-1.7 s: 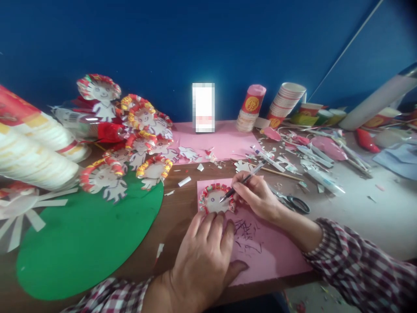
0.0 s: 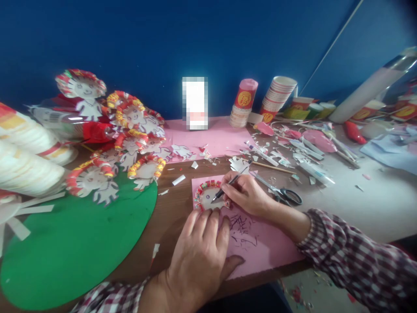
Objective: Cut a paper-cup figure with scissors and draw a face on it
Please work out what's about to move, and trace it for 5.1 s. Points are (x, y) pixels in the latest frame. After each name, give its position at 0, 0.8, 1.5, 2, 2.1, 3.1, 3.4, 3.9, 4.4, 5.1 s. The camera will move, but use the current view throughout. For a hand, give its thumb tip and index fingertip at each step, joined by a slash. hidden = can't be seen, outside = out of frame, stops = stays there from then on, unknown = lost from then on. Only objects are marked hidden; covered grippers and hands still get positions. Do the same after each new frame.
black pen: (230, 183) (231, 183) (232, 182) (233, 182) (233, 182) (235, 179) (240, 174) (238, 172) (239, 169) (267, 172)
right hand: (222, 185)/(223, 190) (223, 186)/(224, 190) (224, 187)/(225, 190) (226, 185)/(228, 190) (226, 184)/(228, 189) (229, 177)/(229, 183) (231, 173)/(231, 179) (234, 172)/(225, 156) (239, 177)/(229, 153) (257, 168)/(244, 155)

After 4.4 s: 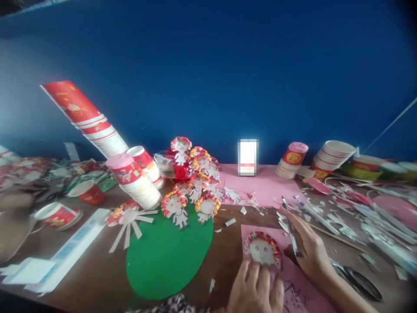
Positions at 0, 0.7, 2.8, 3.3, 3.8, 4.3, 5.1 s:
black pen: (290, 228) (325, 245) (262, 209) stops
left hand: (277, 283)/(277, 275) outside/(279, 273) outside/(281, 273) outside/(281, 274) outside/(279, 276) outside/(280, 272) outside/(277, 273)
right hand: (290, 236)/(281, 210) (313, 239)/(298, 219) unknown

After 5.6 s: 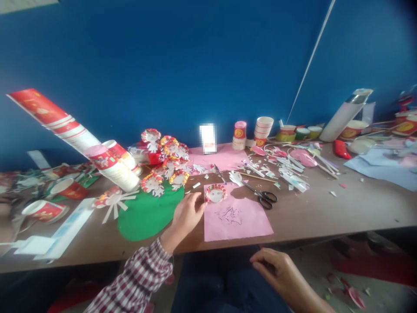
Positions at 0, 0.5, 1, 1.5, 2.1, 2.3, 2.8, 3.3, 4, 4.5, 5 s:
left hand: (204, 203)/(202, 194) (202, 264)/(207, 256) (200, 278)/(191, 256) (202, 273)/(192, 253) (197, 271)/(189, 254) (197, 272)/(189, 254) (197, 272)/(189, 254) (197, 272)/(189, 254) (202, 287)/(204, 267) (237, 230)/(238, 225) (232, 218)/(231, 218)
right hand: (255, 261)/(250, 264) (261, 279)/(260, 284) (247, 277)/(254, 250) (243, 271)/(254, 245) (248, 265)/(257, 243) (249, 264)/(258, 244) (250, 264)/(258, 244) (251, 264)/(258, 244) (271, 283)/(255, 267) (256, 171)/(256, 170) (254, 165)/(254, 156)

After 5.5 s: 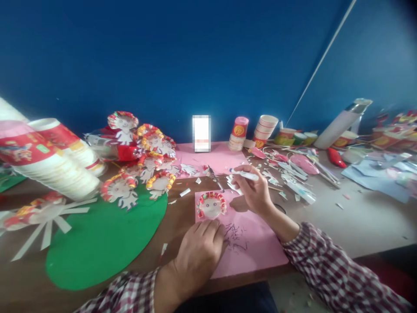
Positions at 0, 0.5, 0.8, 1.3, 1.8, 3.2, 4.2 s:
white marker with a purple tip: (244, 175) (235, 181) (235, 181) (232, 189) (227, 193) stops
right hand: (236, 176)/(235, 173) (234, 178)/(229, 186) (230, 182)/(229, 186) (222, 192)/(225, 195) (218, 197)/(220, 200) stops

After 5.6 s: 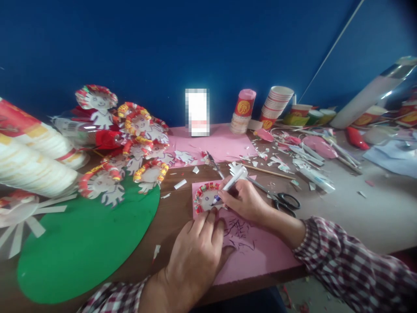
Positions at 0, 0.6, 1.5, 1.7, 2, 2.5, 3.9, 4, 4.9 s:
white marker with a purple tip: (230, 184) (231, 183) (232, 181) (232, 182) (232, 182) (234, 178) (231, 182) (233, 180) (248, 163)
right hand: (221, 192)/(221, 195) (222, 192)/(221, 193) (224, 190)/(224, 195) (224, 189)/(225, 194) (224, 188)/(225, 193) (225, 183)/(227, 187) (220, 188)/(221, 191) (222, 183)/(224, 187) (243, 160)/(238, 152)

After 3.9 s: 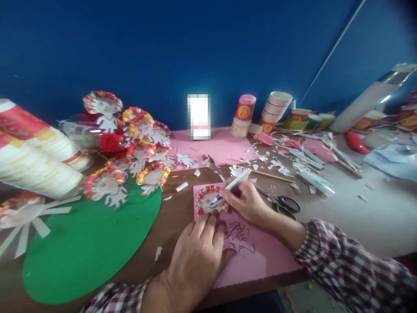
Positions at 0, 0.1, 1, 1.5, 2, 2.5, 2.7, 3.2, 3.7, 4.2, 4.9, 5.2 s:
white marker with a purple tip: (232, 185) (233, 183) (248, 166) (241, 176) (250, 174) (246, 189) (244, 190) stops
left hand: (231, 246)/(224, 224) (231, 246)/(224, 224) (234, 247)/(224, 222) stops
right hand: (221, 190)/(222, 194) (223, 186)/(225, 190) (243, 163)/(238, 155) (228, 185)/(227, 187) (234, 182)/(233, 185) (231, 196)/(230, 198) (230, 196)/(229, 199) stops

